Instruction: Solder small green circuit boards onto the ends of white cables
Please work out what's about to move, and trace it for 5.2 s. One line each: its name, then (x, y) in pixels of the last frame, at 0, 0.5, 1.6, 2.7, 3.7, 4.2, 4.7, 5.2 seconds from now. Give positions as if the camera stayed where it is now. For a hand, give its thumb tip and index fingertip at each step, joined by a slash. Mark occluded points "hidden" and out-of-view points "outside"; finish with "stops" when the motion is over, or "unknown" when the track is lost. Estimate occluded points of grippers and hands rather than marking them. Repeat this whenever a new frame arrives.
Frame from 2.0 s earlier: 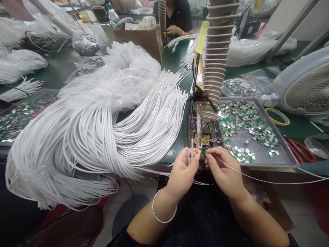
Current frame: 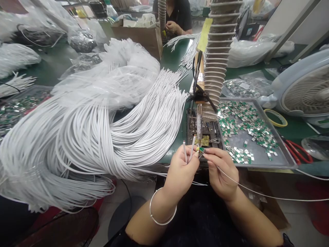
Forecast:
thin solder wire: (242, 185) (240, 183) (242, 180) (241, 178) (240, 175) (240, 177) stops
small green circuit board: (202, 150) (201, 148) (203, 154) (200, 149) (200, 146) (199, 149) (201, 155) (200, 156)
left hand: (198, 152)/(197, 153) (199, 150)/(196, 153) (201, 157)/(198, 159) (199, 153)/(197, 155) (197, 150)/(196, 153) (197, 152)/(196, 156) (197, 154)/(198, 160) (196, 155)/(197, 157)

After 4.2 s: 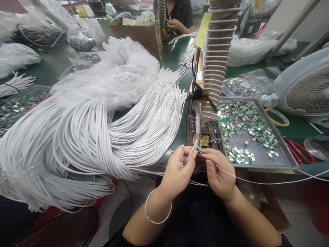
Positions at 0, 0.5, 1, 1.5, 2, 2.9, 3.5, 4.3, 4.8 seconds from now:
small green circuit board: (198, 150) (200, 156) (200, 157) (200, 157) (199, 158) (199, 155) (201, 148) stops

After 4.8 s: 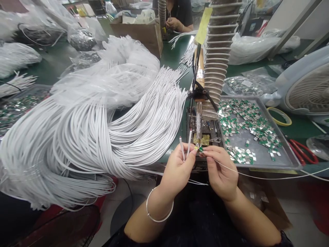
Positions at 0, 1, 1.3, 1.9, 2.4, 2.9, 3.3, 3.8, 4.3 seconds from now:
small bunch of white cables: (186, 153) (176, 160) (176, 158) (179, 158) (180, 159) (179, 159) (181, 157) (181, 156) (179, 154)
thin solder wire: (241, 174) (295, 181) (301, 170) (294, 162) (288, 161) (284, 160) (281, 164) (283, 164) (278, 168)
left hand: (196, 149)/(194, 152) (183, 159)/(184, 157) (179, 160)/(181, 157) (187, 163)/(186, 157) (187, 164)/(186, 159) (188, 163)/(186, 160) (188, 159)/(189, 158) (188, 158)/(183, 159) (187, 155)/(184, 159)
right hand: (209, 158)/(202, 155) (254, 155)/(246, 149) (258, 150)/(250, 150) (254, 143)/(246, 141) (250, 149)/(239, 147) (248, 153)/(237, 154) (246, 153)/(234, 153) (246, 150)/(236, 147) (236, 149)/(232, 148)

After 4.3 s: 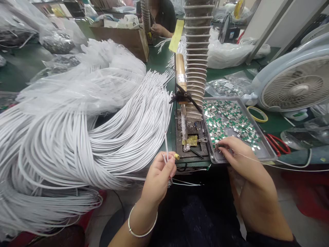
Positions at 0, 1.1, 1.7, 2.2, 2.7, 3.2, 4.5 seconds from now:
small bunch of white cables: (167, 158) (178, 158) (179, 159) (178, 156) (178, 153) stops
thin solder wire: (257, 161) (227, 179) (225, 178) (225, 190) (224, 178) stops
small green circuit board: (217, 148) (191, 156) (189, 156) (188, 153) (188, 151) stops
left hand: (175, 157)/(173, 162) (186, 158)/(184, 162) (189, 157)/(186, 161) (187, 154)/(185, 154) (188, 152)/(183, 158) (186, 150)/(183, 155) (185, 151)/(185, 149)
right hand: (221, 147)/(218, 146) (198, 160)/(195, 157) (195, 161)/(192, 158) (205, 162)/(200, 151) (197, 161)/(191, 157) (197, 160)/(189, 156) (196, 161)/(189, 156)

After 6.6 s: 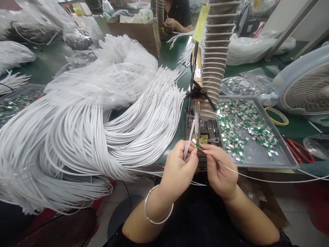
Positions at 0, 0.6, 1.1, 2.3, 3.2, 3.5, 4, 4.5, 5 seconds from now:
small bunch of white cables: (187, 150) (186, 151) (195, 165) (189, 165) (188, 160) (189, 160) (191, 164) (192, 166) (188, 158)
thin solder wire: (239, 174) (239, 174) (247, 179) (276, 183) (266, 179) (246, 180) (244, 181) (245, 182) (242, 188)
small green circuit board: (197, 145) (197, 145) (204, 163) hidden hidden hidden hidden hidden hidden
small green circuit board: hidden hidden hidden (244, 160) (225, 156) (209, 158) (205, 158) (205, 159) (201, 151)
left hand: (197, 151)/(196, 154) (195, 151)/(195, 155) (200, 168)/(202, 172) (197, 162)/(201, 168) (199, 156)/(197, 161) (199, 156)/(198, 163) (204, 159)/(199, 164) (204, 161)/(200, 166) (199, 153)/(194, 158)
right hand: (208, 157)/(202, 153) (208, 158)/(201, 154) (218, 163)/(211, 158) (234, 153)/(233, 151) (228, 154)/(225, 150) (213, 159)/(206, 155) (210, 161)/(205, 157) (211, 162)/(206, 159) (212, 164)/(205, 158)

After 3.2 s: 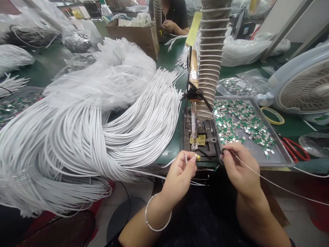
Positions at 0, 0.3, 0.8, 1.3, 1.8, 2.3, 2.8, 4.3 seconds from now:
thin solder wire: (261, 176) (241, 178) (240, 178) (240, 180) (237, 185) (236, 180) (235, 180) (237, 176)
small green circuit board: (222, 155) (206, 157) (202, 157) (202, 158) (198, 151) (198, 148) (197, 147) (198, 154)
left hand: (197, 156)/(195, 161) (196, 155)/(195, 162) (201, 158)/(196, 164) (201, 160)/(197, 165) (196, 152)/(192, 157) (194, 151)/(191, 156) (194, 149)/(191, 155) (194, 156)/(195, 161)
right hand: (225, 153)/(221, 149) (210, 158)/(203, 154) (207, 160)/(202, 157) (208, 161)/(203, 158) (209, 163)/(202, 157) (207, 161)/(199, 155) (205, 160)/(197, 153) (206, 158)/(199, 153)

